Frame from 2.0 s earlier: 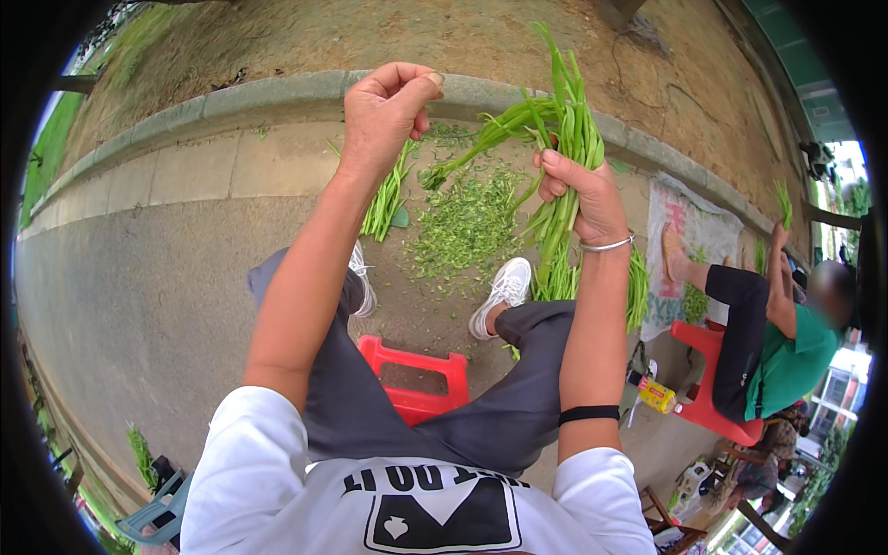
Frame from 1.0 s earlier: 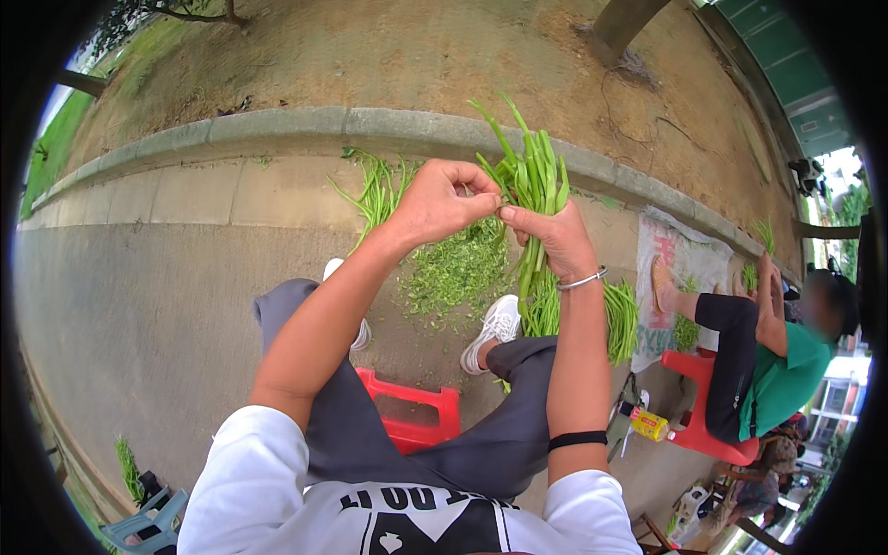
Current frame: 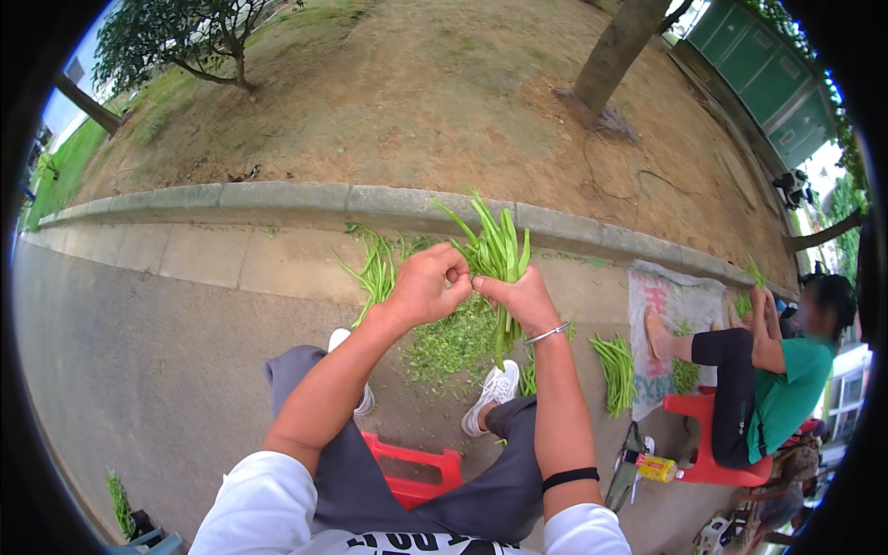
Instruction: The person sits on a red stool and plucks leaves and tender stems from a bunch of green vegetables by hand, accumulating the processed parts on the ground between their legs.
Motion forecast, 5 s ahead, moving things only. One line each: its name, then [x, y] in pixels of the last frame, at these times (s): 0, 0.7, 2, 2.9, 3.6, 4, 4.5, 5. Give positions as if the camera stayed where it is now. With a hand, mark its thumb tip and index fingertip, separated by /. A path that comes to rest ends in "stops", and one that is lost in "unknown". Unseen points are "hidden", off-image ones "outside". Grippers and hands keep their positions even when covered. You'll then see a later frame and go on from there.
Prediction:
bunch of green vegetable stems: [504, 269] [544, 257] [525, 278] [553, 272] [569, 273] [561, 275] [562, 273] [573, 263]
left hand: [464, 279]/[460, 274] [441, 238]/[441, 239] [481, 285]/[478, 284] [446, 261]/[442, 259] [464, 269]/[465, 255] [466, 268]/[467, 255] [468, 271]/[467, 265] [455, 259]/[456, 266]
right hand: [478, 282]/[482, 276] [520, 260]/[520, 250] [494, 289]/[499, 283] [535, 281]/[531, 268] [570, 281]/[551, 273] [560, 284]/[542, 276] [564, 281]/[543, 274] [579, 262]/[566, 255]

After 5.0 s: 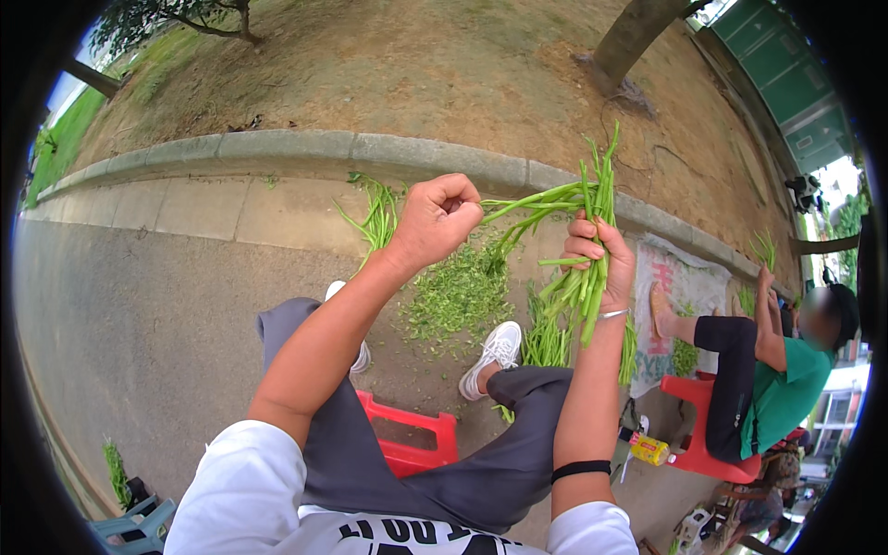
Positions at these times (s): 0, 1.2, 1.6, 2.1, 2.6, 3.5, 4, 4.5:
bunch of green vegetable stems: [597, 222] [480, 214] [460, 197] [436, 189] [425, 192] [420, 184] [437, 192] [473, 239]
left hand: [470, 206]/[470, 214] [506, 209]/[505, 223] [475, 180]/[481, 194] [457, 170]/[457, 182] [456, 173]/[459, 186] [444, 164]/[455, 178] [469, 197]/[464, 196] [488, 268]/[491, 244]
right hand: [603, 222]/[590, 213] [471, 247]/[481, 219] [451, 247]/[475, 192] [484, 247]/[480, 223] [538, 224]/[538, 211] [567, 209]/[562, 208] [597, 207]/[600, 203] [577, 200]/[590, 180]

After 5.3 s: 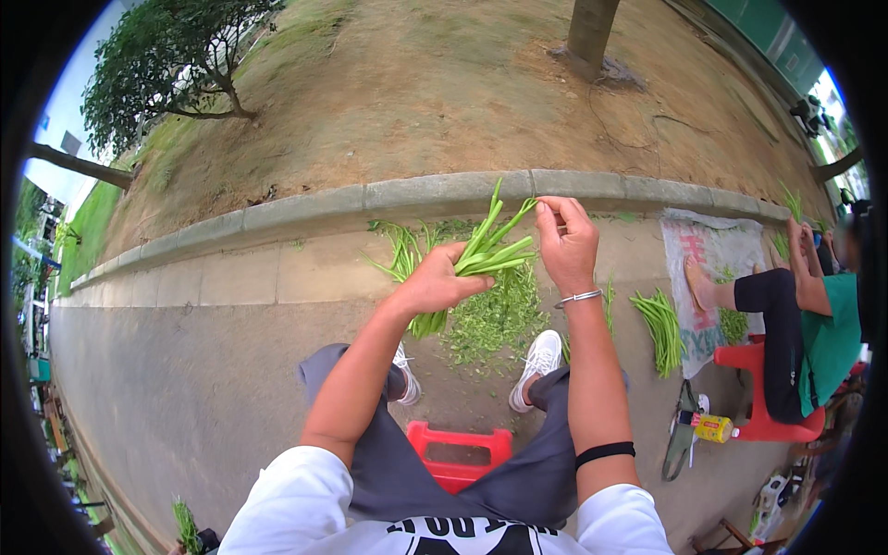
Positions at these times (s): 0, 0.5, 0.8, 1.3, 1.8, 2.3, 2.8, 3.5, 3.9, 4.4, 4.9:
bunch of green vegetable stems: [469, 261] [465, 260] [464, 262] [472, 253] [473, 249] [453, 246] [460, 252] [465, 248] [459, 249] stops
left hand: [493, 281]/[492, 265] [485, 278]/[487, 257] [478, 280]/[476, 262] [479, 271]/[473, 257] [483, 264]/[477, 248] [470, 261]/[467, 241] [478, 268]/[476, 248] stops
right hand: [543, 207]/[542, 203] [578, 191]/[573, 187] [539, 207]/[539, 194] [531, 229]/[533, 228] [560, 204]/[559, 204] [537, 208]/[539, 196] [521, 219]/[522, 211] [531, 204]/[530, 205] [574, 193]/[575, 189] [525, 214]/[523, 200] [518, 224]/[519, 217]

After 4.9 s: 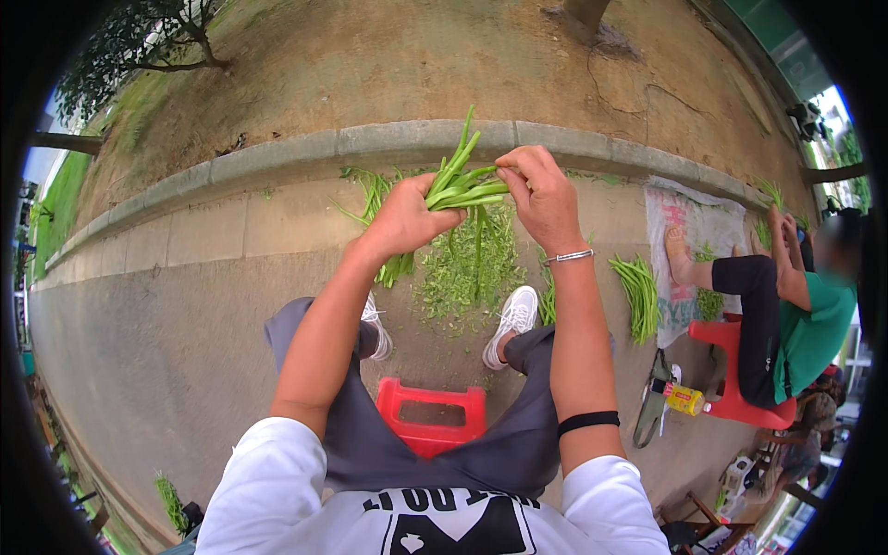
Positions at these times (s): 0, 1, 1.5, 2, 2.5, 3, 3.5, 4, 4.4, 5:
bunch of green vegetable stems: [436, 197] [397, 179] [385, 172] [377, 167] [412, 179] [368, 170] [347, 161] [331, 155] [327, 155] [337, 155]
left hand: [460, 215]/[459, 192] [430, 176]/[418, 180] [410, 153]/[415, 159] [403, 146]/[415, 151] [447, 173]/[434, 179] [388, 147]/[406, 151] [355, 133]/[382, 133] [335, 129]/[363, 127] [333, 128]/[357, 126] [343, 132]/[371, 131]
right hand: [507, 172]/[508, 165] [552, 172]/[551, 168] [532, 204]/[526, 207] [547, 171]/[540, 177] [592, 150]/[583, 153] [563, 187]/[563, 181] [499, 226]/[495, 205] [487, 233]/[483, 232] [506, 217]/[502, 220] [541, 193]/[534, 193]

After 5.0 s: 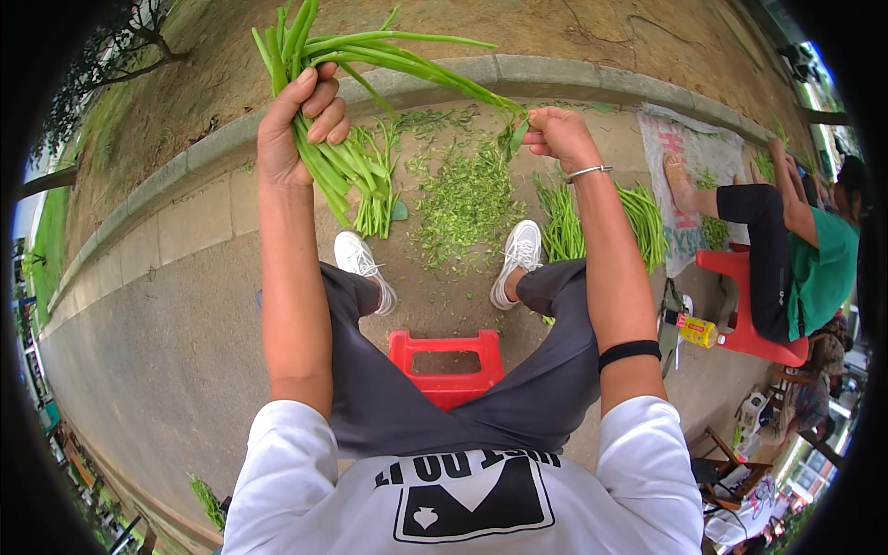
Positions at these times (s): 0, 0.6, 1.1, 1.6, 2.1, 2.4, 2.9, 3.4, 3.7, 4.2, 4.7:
bunch of green vegetable stems: [301, 100] [266, 105] [276, 105] [263, 109] [250, 113] [247, 115] [250, 114] [248, 113] [246, 114] [257, 109] [261, 108]
left hand: [304, 75]/[335, 67] [254, 84]/[281, 70] [264, 76]/[291, 62] unknown
right hand: [532, 117]/[524, 119] [502, 145]/[501, 140] [458, 167]/[457, 163] [443, 178]/[449, 178] [474, 161]/[471, 153] [486, 151]/[482, 144] [510, 143]/[495, 143] [510, 134]/[498, 129] [506, 132]/[491, 127] [480, 158]/[459, 144] [459, 165]/[451, 156]

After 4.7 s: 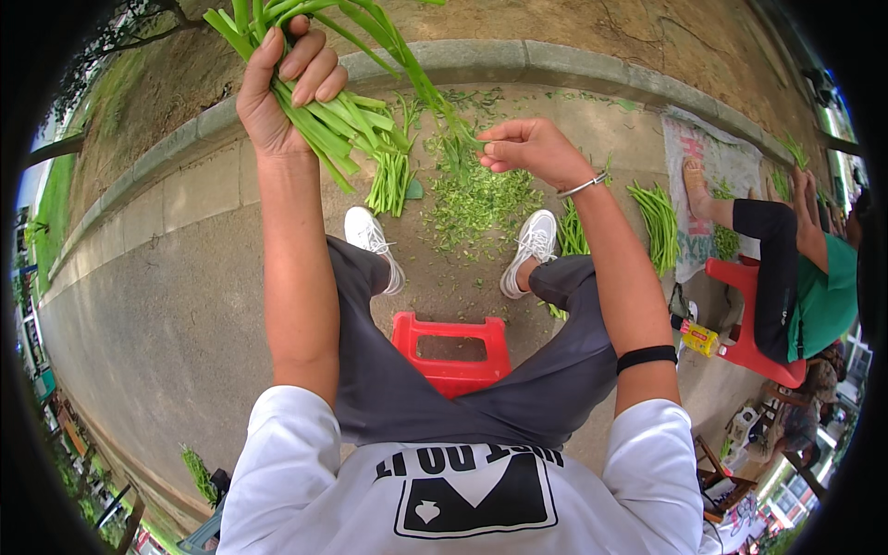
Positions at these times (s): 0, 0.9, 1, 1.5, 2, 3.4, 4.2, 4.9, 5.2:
bunch of green vegetable stems: [285, 69] [293, 69] [291, 68] [302, 69] [232, 82] [302, 65] [293, 70] [362, 77] [432, 88]
right hand: [488, 149]/[479, 138] [543, 106]/[536, 108] [543, 108]/[535, 109] [527, 147]/[528, 146] [547, 174]/[546, 172] [461, 106]/[457, 96] [489, 99]/[484, 101] [525, 79]/[519, 82] [507, 71]/[498, 73]

